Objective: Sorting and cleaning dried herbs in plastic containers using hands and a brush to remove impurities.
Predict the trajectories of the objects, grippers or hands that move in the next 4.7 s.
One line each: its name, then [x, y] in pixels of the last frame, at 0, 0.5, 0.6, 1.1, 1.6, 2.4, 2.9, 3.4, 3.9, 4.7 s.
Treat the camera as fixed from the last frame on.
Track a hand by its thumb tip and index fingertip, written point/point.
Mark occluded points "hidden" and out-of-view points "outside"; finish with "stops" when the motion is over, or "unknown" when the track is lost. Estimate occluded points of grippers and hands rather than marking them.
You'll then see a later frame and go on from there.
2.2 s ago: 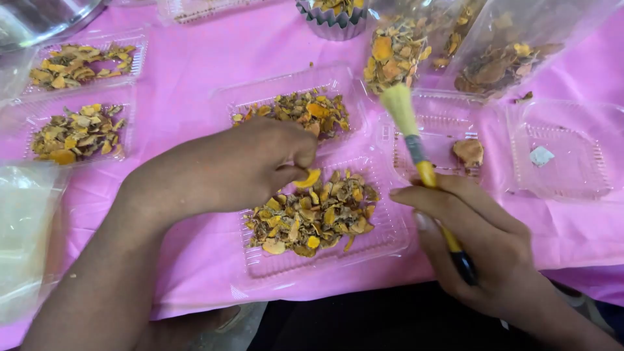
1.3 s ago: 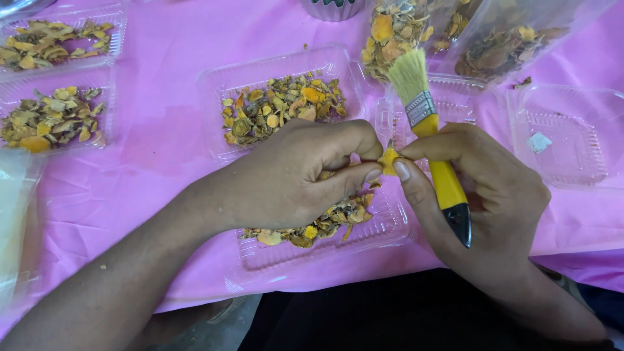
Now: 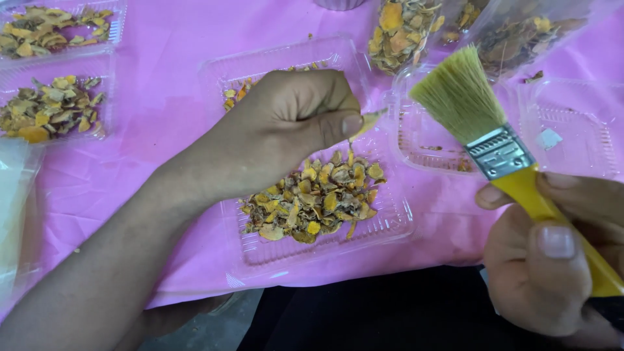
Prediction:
yellow-handled paintbrush: [517, 181] [422, 219] [478, 206] [434, 200] [449, 147] [491, 181] [495, 147] [575, 102] [499, 138] [446, 173]
curved orange dried root slice: [369, 122] [374, 113] [372, 120] [376, 113] [402, 158] [389, 147] [397, 164] [502, 111] [471, 115] [471, 115]
left hand: [359, 121]/[337, 139] [361, 110]/[348, 135] [362, 111]/[352, 134] [360, 112]/[346, 137] [376, 155]/[397, 162] [368, 127]/[339, 152] [375, 146]/[362, 172] [328, 214]/[318, 207] [309, 174]/[293, 191] [355, 177]/[354, 182]
right hand: [540, 209]/[513, 195] [460, 250]/[441, 221] [491, 243]/[461, 225] [466, 216]/[430, 200] [413, 189]/[427, 175] [563, 242]/[499, 209] [510, 214]/[481, 167] [520, 117]/[527, 110] [489, 171]/[472, 158] [460, 204]/[438, 189]

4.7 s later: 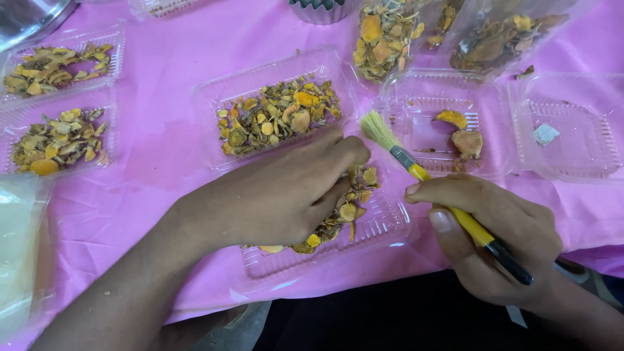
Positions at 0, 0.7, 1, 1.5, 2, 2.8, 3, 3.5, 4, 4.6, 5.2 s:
yellow-handled paintbrush: [425, 178] [471, 210] [431, 234] [481, 230] [418, 178] [423, 176] [412, 177] [408, 184] [407, 188] [409, 176] [477, 208]
elongated tan dried root slice: hidden hidden [365, 163] [367, 140] [377, 203] [376, 202] [376, 201] [375, 200] [369, 223] [375, 204] [368, 173]
left hand: [337, 187]/[336, 193] [349, 196]/[327, 209] [352, 168]/[340, 182] [353, 154]/[345, 168] [332, 190]/[357, 206] [345, 218]/[323, 227] [333, 222]/[318, 226] [362, 204]/[348, 217] [360, 213]/[337, 233] [368, 207]/[349, 223] [366, 175]/[339, 196]
right hand: [441, 209]/[420, 195] [488, 267]/[478, 240] [451, 247]/[425, 271] [483, 241]/[433, 255] [391, 225]/[407, 195] [423, 212]/[409, 199] [412, 216]/[397, 203] [389, 214]/[393, 206] [395, 216]/[394, 215] [394, 204]/[387, 202] [512, 208]/[452, 237]

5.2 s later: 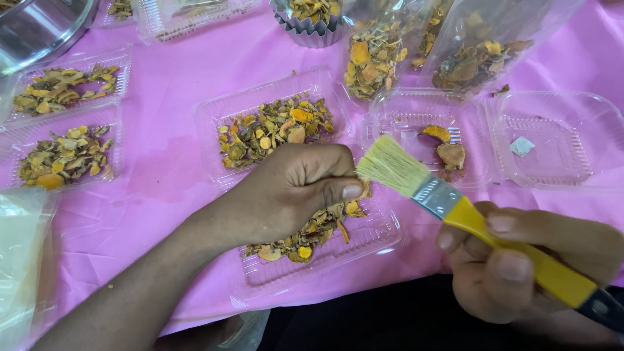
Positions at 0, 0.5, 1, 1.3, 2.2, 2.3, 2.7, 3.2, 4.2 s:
yellow-handled paintbrush: [466, 216] [438, 222] [414, 189] [437, 188] [430, 218] [430, 218] [427, 231] [420, 229] [412, 181]
elongated tan dried root slice: [364, 185] [369, 196] [375, 206] [393, 204] [429, 133] stops
left hand: [362, 186]/[338, 206] [355, 168]/[334, 190] [362, 211]/[343, 223] [339, 206]/[352, 214] [335, 188]/[316, 201] [336, 185]/[313, 200] [325, 155]/[311, 178] [333, 151]/[315, 180] [360, 190]/[354, 213]
right hand: [498, 216]/[445, 244] [495, 259]/[470, 227] [383, 213]/[391, 201] [400, 215]/[414, 209] unknown

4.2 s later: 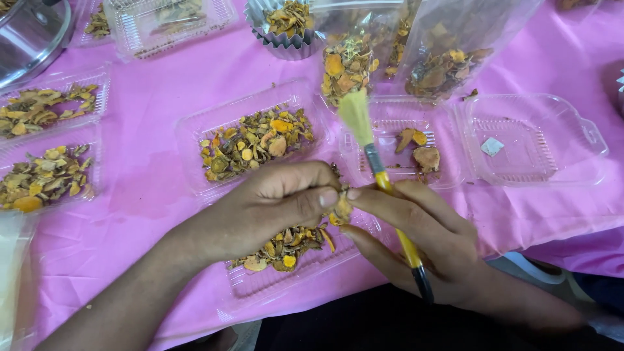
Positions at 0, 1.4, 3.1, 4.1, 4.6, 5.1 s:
yellow-handled paintbrush: [384, 185] [446, 231] hidden hidden [413, 215] [385, 220]
rough brownish dried root slice: [341, 208] [346, 162] [433, 143] stops
small pale yellow dried root chip: hidden hidden hidden hidden [329, 181] [322, 167]
left hand: [333, 197]/[330, 219] [334, 184]/[307, 202] [302, 170]/[287, 183] [317, 222]/[325, 225] [322, 180]/[311, 200] [316, 163]/[313, 185]
right hand: [349, 225]/[364, 198] [505, 283]/[478, 241] unknown

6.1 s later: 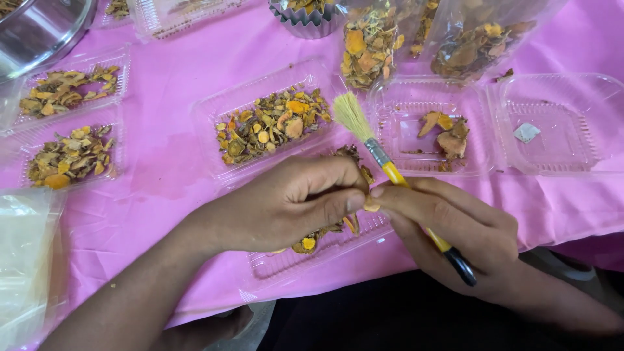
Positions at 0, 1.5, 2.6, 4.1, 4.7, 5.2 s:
yellow-handled paintbrush: [395, 176] [438, 146] [444, 154] [286, 287] [466, 205] [403, 166]
small pale yellow dried root chip: [371, 206] [369, 179] [395, 134] stops
small brown dried root chip: hidden hidden [373, 180] [343, 138] [352, 142] [390, 196]
left hand: [362, 199]/[350, 213] [354, 181]/[347, 196] [366, 182]/[346, 199] [336, 133]/[324, 162] [335, 138]/[326, 164] [370, 192]/[372, 200]
right hand: [386, 203]/[379, 196] [440, 192]/[424, 168] [426, 192]/[424, 178] [397, 242]/[503, 276] [463, 213]/[448, 229] [381, 205]/[389, 183]

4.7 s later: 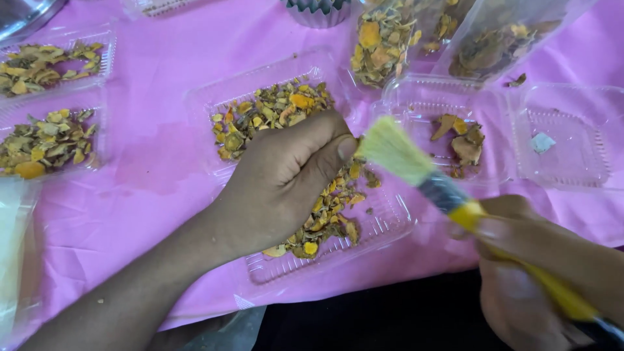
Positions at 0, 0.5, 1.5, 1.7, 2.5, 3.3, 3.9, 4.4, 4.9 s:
yellow-handled paintbrush: [469, 214] [415, 177] [419, 175] [437, 169] [471, 212] [457, 162] [462, 182] [458, 205] [472, 159]
small brown dried root chip: [359, 146] [394, 204] [435, 162] [435, 162] [435, 162] [435, 162] [435, 162] [435, 162] hidden
yellow-brown dried root flake: hidden hidden [397, 200] [399, 189] hidden [373, 176] [381, 184] [364, 159] [441, 174]
left hand: [346, 145]/[333, 172] [381, 205]/[380, 212] [382, 198]/[393, 200] [381, 188]/[378, 204] [335, 162]/[337, 169] [355, 176]/[337, 197] [374, 196]/[358, 213] [360, 170]/[337, 198] [374, 198]/[365, 202]
right hand: [466, 223]/[449, 238] [389, 217]/[399, 195] [401, 213]/[402, 193] [412, 198]/[412, 186] [501, 261]/[465, 212] [438, 219]/[442, 184] [477, 228]/[455, 195] [472, 217]/[473, 230] [463, 189]/[457, 188]

